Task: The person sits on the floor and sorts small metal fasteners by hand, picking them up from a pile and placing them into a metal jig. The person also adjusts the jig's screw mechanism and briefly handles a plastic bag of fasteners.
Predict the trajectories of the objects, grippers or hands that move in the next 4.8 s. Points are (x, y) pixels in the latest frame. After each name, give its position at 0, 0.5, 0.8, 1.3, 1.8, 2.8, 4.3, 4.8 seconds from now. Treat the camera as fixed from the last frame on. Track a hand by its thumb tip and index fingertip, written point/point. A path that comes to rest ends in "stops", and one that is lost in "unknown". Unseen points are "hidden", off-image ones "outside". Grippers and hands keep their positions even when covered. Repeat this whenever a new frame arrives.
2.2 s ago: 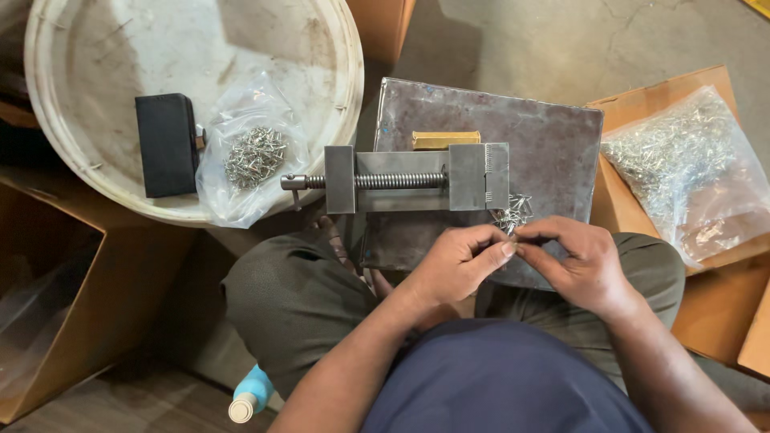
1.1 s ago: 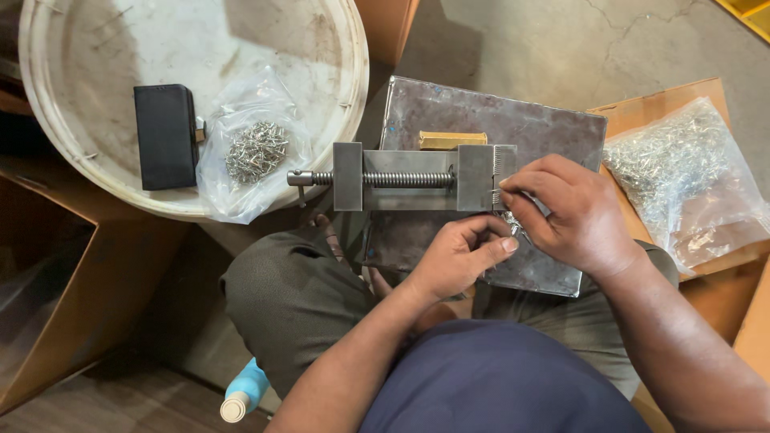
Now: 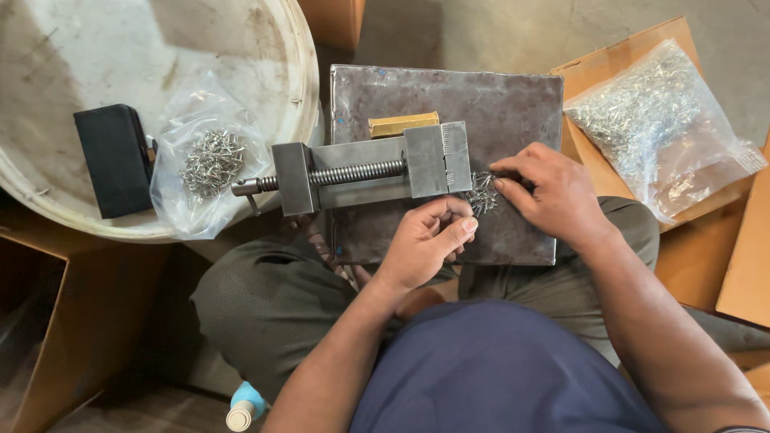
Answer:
small metal pin: (491, 174) (502, 168) (503, 165) (507, 174) (478, 213) hidden hidden hidden
right hand: (498, 184)/(497, 169) (511, 154)/(515, 151) (503, 175)/(513, 157) (507, 177)/(516, 172) (489, 220)/(489, 209) (484, 171)/(484, 158) (504, 180)/(511, 170) (518, 172)/(518, 162)

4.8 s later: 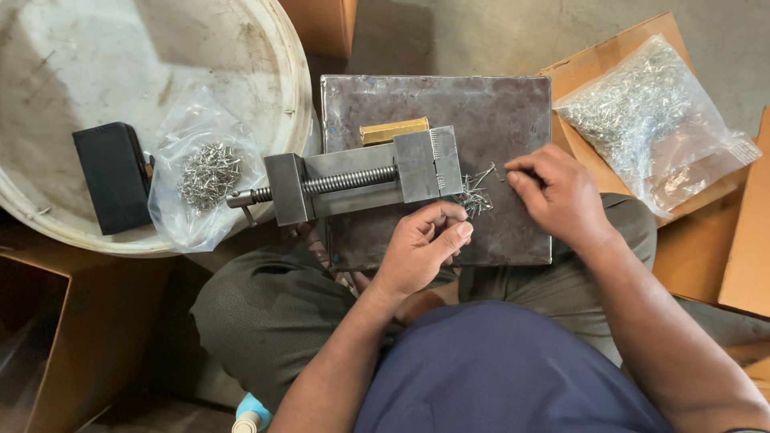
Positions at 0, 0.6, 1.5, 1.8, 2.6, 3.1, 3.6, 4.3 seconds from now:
small metal pin: (499, 176) (496, 186) (493, 189) (493, 188) (493, 185) (498, 190) (496, 193) (507, 191)
right hand: (511, 176)/(511, 167) (506, 197)/(511, 191) (499, 197)/(504, 191) (496, 198)/(505, 194) (493, 193)/(502, 184) (505, 195)/(505, 181) (502, 200)/(500, 187) (518, 186)/(527, 180)

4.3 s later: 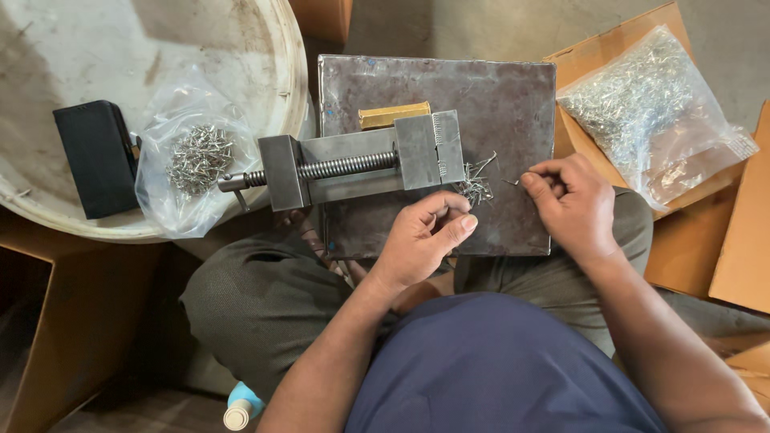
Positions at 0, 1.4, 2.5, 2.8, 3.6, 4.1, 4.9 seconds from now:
small metal pin: (514, 182) (472, 216) (448, 165) (447, 165) hidden hidden hidden
small metal pin: hidden hidden hidden hidden hidden (494, 162) (476, 203)
left hand: (471, 222)/(471, 213) (466, 217)/(470, 230) (471, 226)/(473, 221) (472, 226)/(474, 223) (468, 218)/(469, 212) (470, 219)/(470, 212) (471, 210)/(484, 217)
right hand: (526, 176)/(535, 171) (479, 228)/(482, 218) (462, 165)/(465, 156) (458, 171)/(458, 161) (513, 155)/(514, 145) (507, 160)/(511, 154) (479, 202)/(487, 196)

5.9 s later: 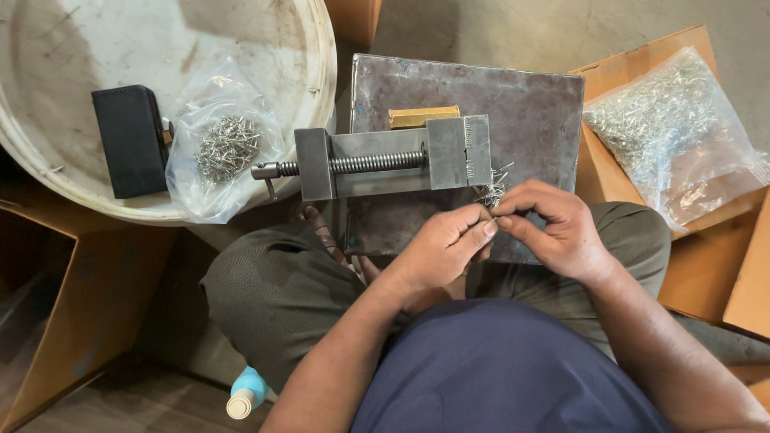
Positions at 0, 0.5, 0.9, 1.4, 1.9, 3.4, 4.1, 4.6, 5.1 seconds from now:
small metal pin: (493, 218) (487, 222) (497, 218) (505, 232) (517, 183) hidden hidden hidden hidden
small metal pin: hidden hidden hidden hidden hidden (494, 218) (490, 172) (475, 160) hidden
left hand: (493, 226)/(489, 242) (494, 229)/(488, 247) (496, 225)/(487, 239) (502, 239)/(495, 240) (493, 228)/(495, 236) (483, 221)/(488, 237) (493, 230)/(494, 237) (496, 231)/(493, 236) (482, 217)/(486, 223)
right hand: (505, 222)/(503, 211) (506, 231)/(498, 218) (509, 223)/(501, 214) (518, 232)/(510, 225) (528, 194)/(526, 185) (505, 228)/(502, 212) (506, 178)/(509, 169) (486, 168)/(488, 156) (533, 178)/(533, 165)

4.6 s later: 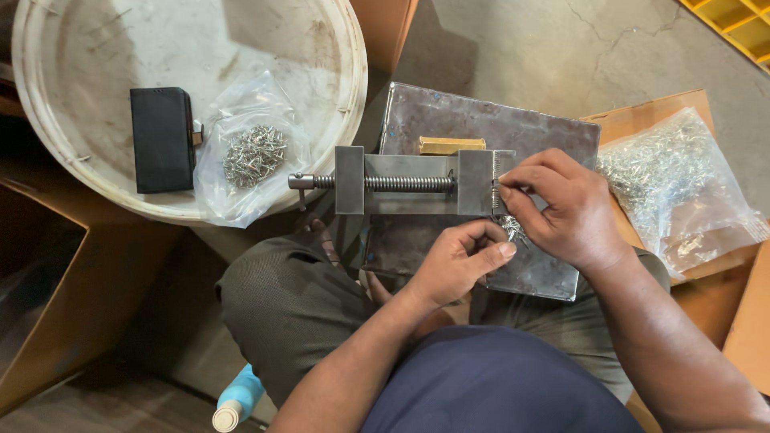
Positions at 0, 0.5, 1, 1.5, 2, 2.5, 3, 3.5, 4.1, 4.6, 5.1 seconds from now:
small metal pin: hidden hidden (521, 218) (525, 225) (511, 237) (510, 244) (509, 200) (495, 204) stops
left hand: (509, 249)/(506, 255) (496, 236)/(499, 242) (504, 243)/(502, 243) (515, 248)/(513, 241) (510, 246)/(517, 253) (510, 252)/(500, 266) stops
right hand: (505, 189)/(507, 179) (545, 203)/(545, 191) (527, 221)/(531, 217) (533, 222)/(530, 217) (520, 237)/(517, 233) (521, 249)/(516, 244) (526, 206)/(528, 200) (507, 207)/(512, 200) (506, 203)/(513, 197) (507, 205)/(514, 199) (505, 206)/(507, 197)

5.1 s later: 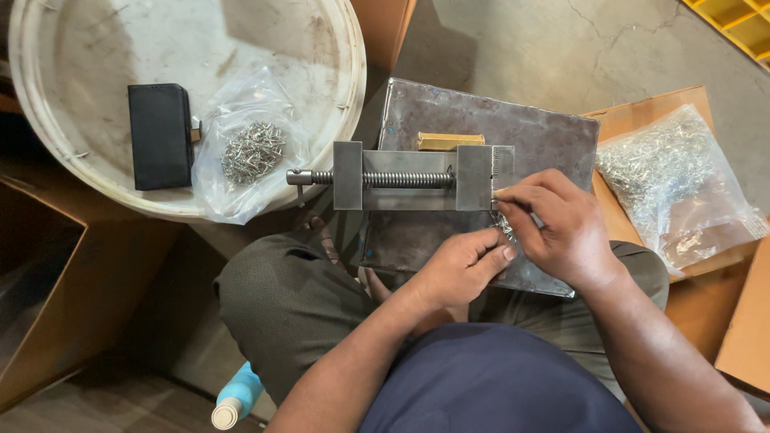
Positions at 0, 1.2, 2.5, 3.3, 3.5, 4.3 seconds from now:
small metal pin: hidden hidden (530, 220) (520, 240) stops
left hand: (511, 252)/(505, 262) (507, 244)/(506, 251) (505, 242)/(504, 244) (511, 246)/(523, 250) stops
right hand: (504, 204)/(506, 195) (513, 201)/(516, 192) (536, 226)/(542, 224) (527, 238)/(535, 233) (525, 240)/(532, 236) (524, 243)/(521, 234)

